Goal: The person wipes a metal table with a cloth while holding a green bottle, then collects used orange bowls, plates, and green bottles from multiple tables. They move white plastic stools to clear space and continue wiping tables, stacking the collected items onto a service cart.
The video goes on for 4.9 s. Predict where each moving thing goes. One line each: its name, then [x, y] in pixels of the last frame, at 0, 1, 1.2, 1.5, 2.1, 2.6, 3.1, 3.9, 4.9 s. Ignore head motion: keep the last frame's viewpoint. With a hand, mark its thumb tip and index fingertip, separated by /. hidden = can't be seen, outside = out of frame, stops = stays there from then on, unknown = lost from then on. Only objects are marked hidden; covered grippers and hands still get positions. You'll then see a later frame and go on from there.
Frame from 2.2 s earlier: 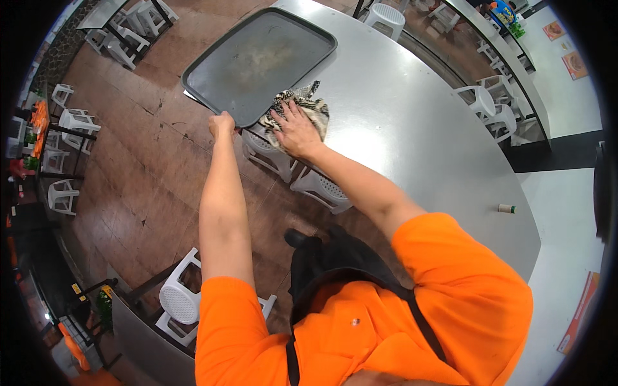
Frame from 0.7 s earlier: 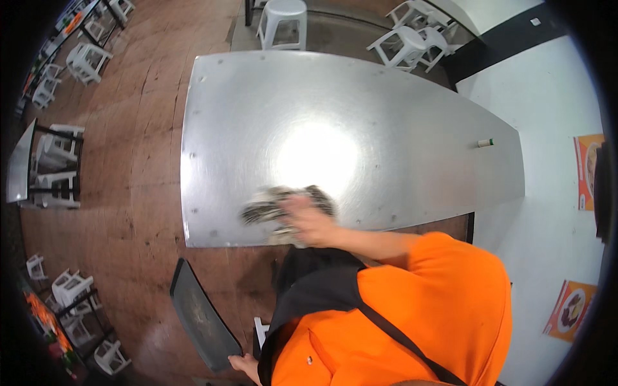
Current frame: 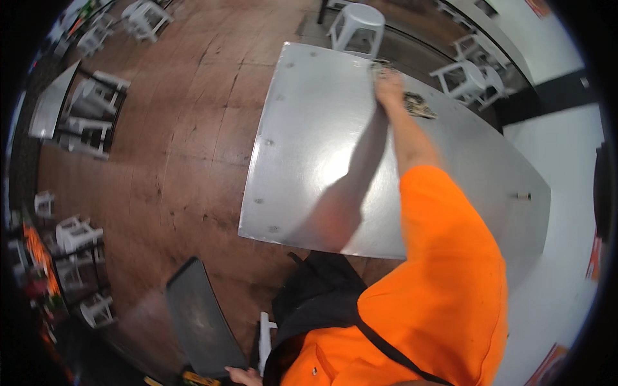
dark gray serving tray: [203, 320] [192, 287] [193, 288] [188, 312] [206, 329] [143, 337] outside hidden outside
patterned wiping cloth: [406, 95] [465, 225] [469, 187] [457, 116] [319, 144] [138, 295] [97, 339] hidden outside
left hand: [223, 359]/[227, 358] [160, 295]/[163, 298] [168, 303]/[172, 308] [183, 345]/[190, 350] [224, 367]/[229, 366] [170, 361]/[173, 358] outside unknown
right hand: [383, 78]/[389, 70] [452, 212]/[465, 218] [461, 156]/[472, 157] [439, 94]/[446, 92] [291, 153]/[289, 137] [209, 206]/[217, 201] [89, 337]/[95, 340] unknown

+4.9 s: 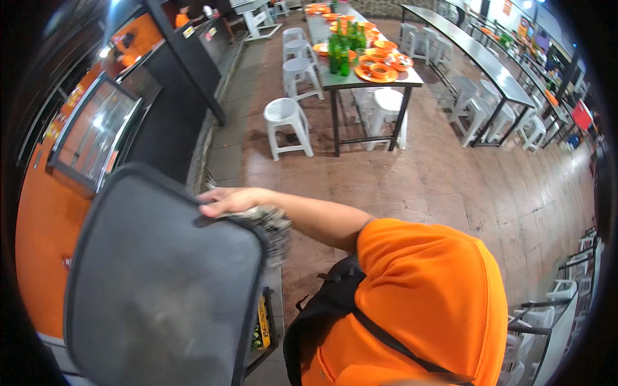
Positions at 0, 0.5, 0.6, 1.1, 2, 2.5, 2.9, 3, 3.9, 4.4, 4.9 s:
dark gray serving tray: [164, 285] [416, 82] [441, 70] [490, 79] [448, 40] [397, 13] [369, 14] [365, 17] hidden hidden hidden
patterned wiping cloth: [270, 232] [470, 133] [485, 127] [476, 97] [462, 62] [405, 28] [377, 27] [375, 30] [451, 104] [456, 154] [383, 320]
left hand: outside [318, 83]/[317, 86] [354, 74]/[353, 79] [437, 63]/[437, 67] [438, 62]/[435, 63] [409, 56]/[408, 58] [437, 112]/[438, 113] [449, 113]/[450, 115] [467, 128]/[469, 132] [485, 185]/[487, 181] [413, 323]/[402, 319]
right hand: [188, 217]/[183, 213] [461, 106]/[458, 108] [480, 102]/[476, 104] [490, 97]/[489, 96] [463, 56]/[463, 56] [402, 21]/[402, 21] [373, 22]/[372, 22] [370, 22]/[369, 24] [432, 88]/[435, 93] [445, 150]/[448, 158] [382, 325]/[376, 331]

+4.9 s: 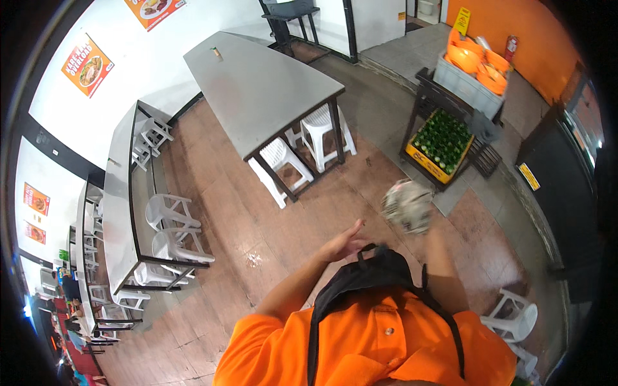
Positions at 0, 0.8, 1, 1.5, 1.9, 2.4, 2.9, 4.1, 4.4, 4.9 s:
patterned wiping cloth: [408, 205] [368, 103] [351, 113] [320, 114] [307, 102] [298, 105] [315, 122] [375, 101] [448, 124] [434, 101]
white plastic stool: [325, 132] [325, 132] [325, 132] [325, 132] [325, 132] [325, 132] [307, 135] [331, 98] stops
white plastic stool: hidden [295, 87] [295, 87] [295, 87] [292, 82] [288, 82] [309, 85] stops
left hand: [357, 226]/[363, 226] [296, 63]/[284, 59] [282, 67]/[268, 68] [291, 63]/[278, 63] [292, 63]/[277, 64] [293, 63]/[277, 64] [292, 63]/[277, 64] [311, 71]/[301, 62] [400, 74]/[399, 59] [436, 102]/[442, 95]
right hand: [409, 199]/[404, 193] [363, 86]/[363, 94] [346, 106]/[350, 112] [324, 116]/[315, 116] [303, 101]/[306, 96] [295, 100]/[295, 95] [317, 123]/[321, 125] [374, 88]/[378, 94] [459, 99]/[461, 103] [465, 125]/[472, 121]

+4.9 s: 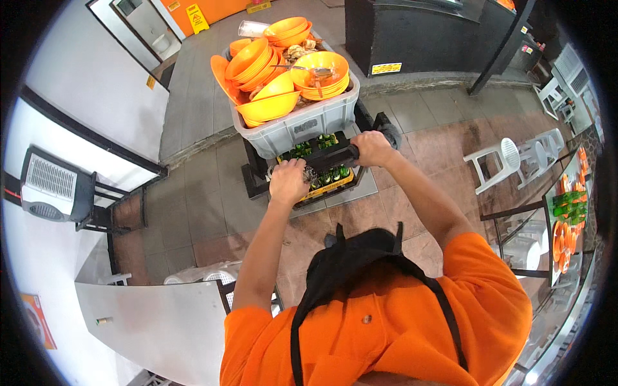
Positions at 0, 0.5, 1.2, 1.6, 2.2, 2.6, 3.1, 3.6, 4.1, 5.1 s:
patterned wiping cloth: [297, 177] [306, 190] [295, 172] [294, 162] [294, 162] [294, 162] [294, 162] [252, 20] [253, 30] [250, 40]
black service cart loaded with dish bin and bottle crate: [301, 125] [296, 124] [300, 119] [301, 116] [295, 98] [292, 61] [270, 35] [269, 29] [266, 28] [270, 19]
left hand: [307, 184]/[302, 166] [312, 128]/[309, 86] [303, 115]/[302, 82] [302, 113]/[308, 80] [295, 93]/[300, 63] [278, 33]/[282, 10] [264, 10]/[259, 0] [252, 20]/[247, 17] [251, 31]/[246, 27] [248, 46]/[243, 41]
right hand: [357, 164]/[355, 146] [297, 175]/[321, 169] [300, 172]/[315, 160] [333, 155]/[335, 144] [322, 115]/[319, 111] [303, 54]/[299, 50] [280, 12]/[278, 8] [287, 10]/[283, 6] [282, 17]/[285, 17] [271, 42]/[282, 35]

